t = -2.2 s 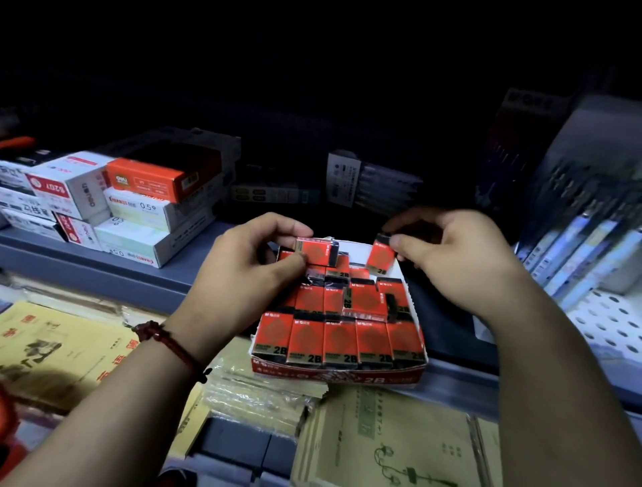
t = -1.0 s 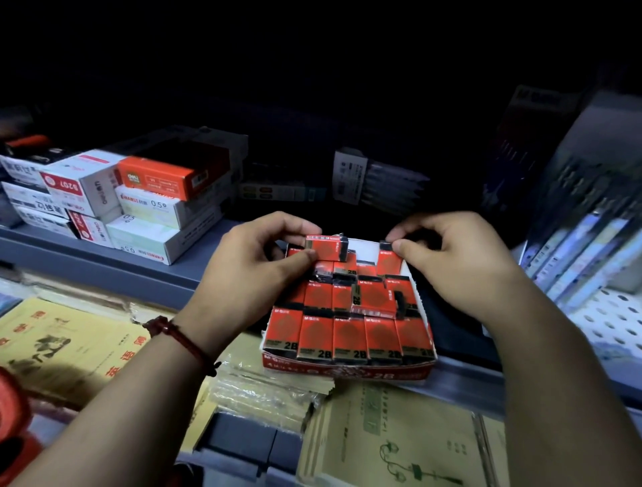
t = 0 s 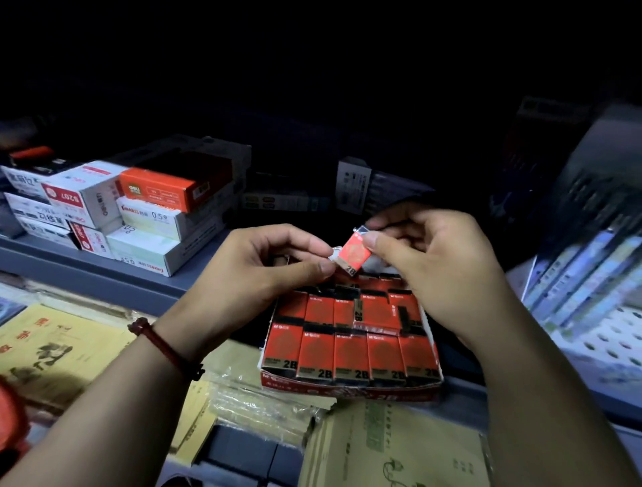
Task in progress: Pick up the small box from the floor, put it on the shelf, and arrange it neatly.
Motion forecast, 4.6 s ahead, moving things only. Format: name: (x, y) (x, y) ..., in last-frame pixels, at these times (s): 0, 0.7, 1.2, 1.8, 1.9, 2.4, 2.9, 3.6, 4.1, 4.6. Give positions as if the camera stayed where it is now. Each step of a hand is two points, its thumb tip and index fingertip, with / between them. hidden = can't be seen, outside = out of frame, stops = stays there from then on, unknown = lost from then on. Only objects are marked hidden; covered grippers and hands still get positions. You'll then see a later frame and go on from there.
small red 2B eraser: (354, 252) (374, 281) (379, 283) stops
small red 2B eraser: (381, 314) (381, 314) (381, 314) (367, 284) (364, 283) (398, 265) (397, 274) (398, 267) (393, 275) (396, 283)
left hand: (325, 269)/(327, 257) (330, 278)/(329, 265) (328, 274)/(331, 261) (372, 309)/(358, 289) (374, 314)/(357, 290) (346, 282)/(364, 270) (351, 285)/(359, 270) (354, 295)/(360, 273) (356, 303)/(357, 271) (359, 306)/(371, 289)
right hand: (367, 233)/(367, 229) (370, 268)/(367, 269) (397, 263)/(368, 264) (393, 266)/(379, 276) (380, 285)/(371, 269) (418, 244)/(396, 237) (407, 253)/(386, 245) (407, 247)/(393, 245) (397, 262)/(384, 262) (396, 271)/(388, 284)

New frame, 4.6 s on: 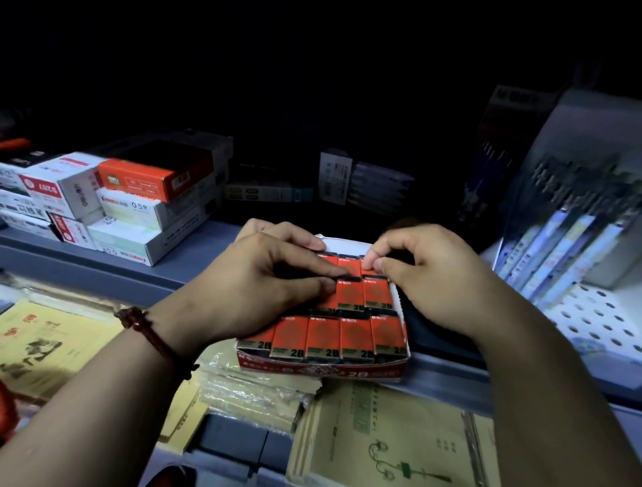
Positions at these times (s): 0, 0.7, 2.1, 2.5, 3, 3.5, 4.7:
open red display box of 2B erasers: (325, 313) (327, 310) (329, 305) (328, 305) (326, 305) (325, 287) (328, 283)
left hand: (334, 290)/(346, 273) (295, 303)/(301, 272) (290, 231)/(314, 249) (290, 239)/(307, 254) (291, 373)/(303, 287) (292, 326)/(302, 277) (305, 320)/(298, 272)
right hand: (373, 256)/(364, 269) (365, 289)/(356, 267) (378, 217)/(346, 260) (378, 247)/(349, 272) (355, 387)/(374, 231) (346, 351)/(360, 245) (335, 342)/(329, 274)

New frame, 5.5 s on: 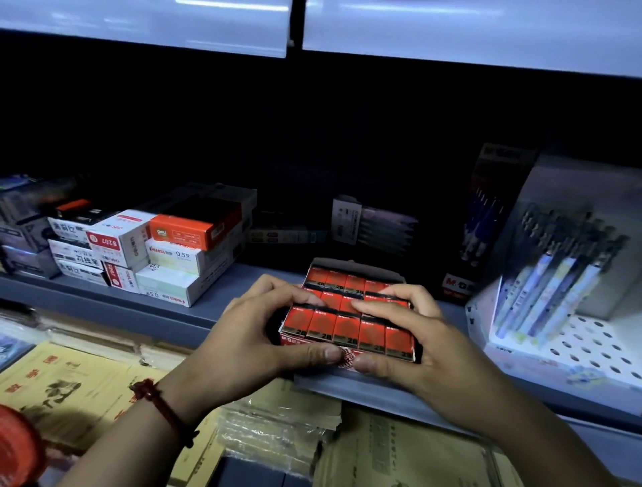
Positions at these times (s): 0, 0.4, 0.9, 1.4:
left hand: (336, 357)/(326, 306) (315, 347)/(314, 300) (301, 353)/(309, 302) (319, 336)/(323, 285)
right hand: (361, 365)/(351, 300) (363, 361)/(350, 301) (364, 360)/(353, 301) (369, 348)/(359, 293)

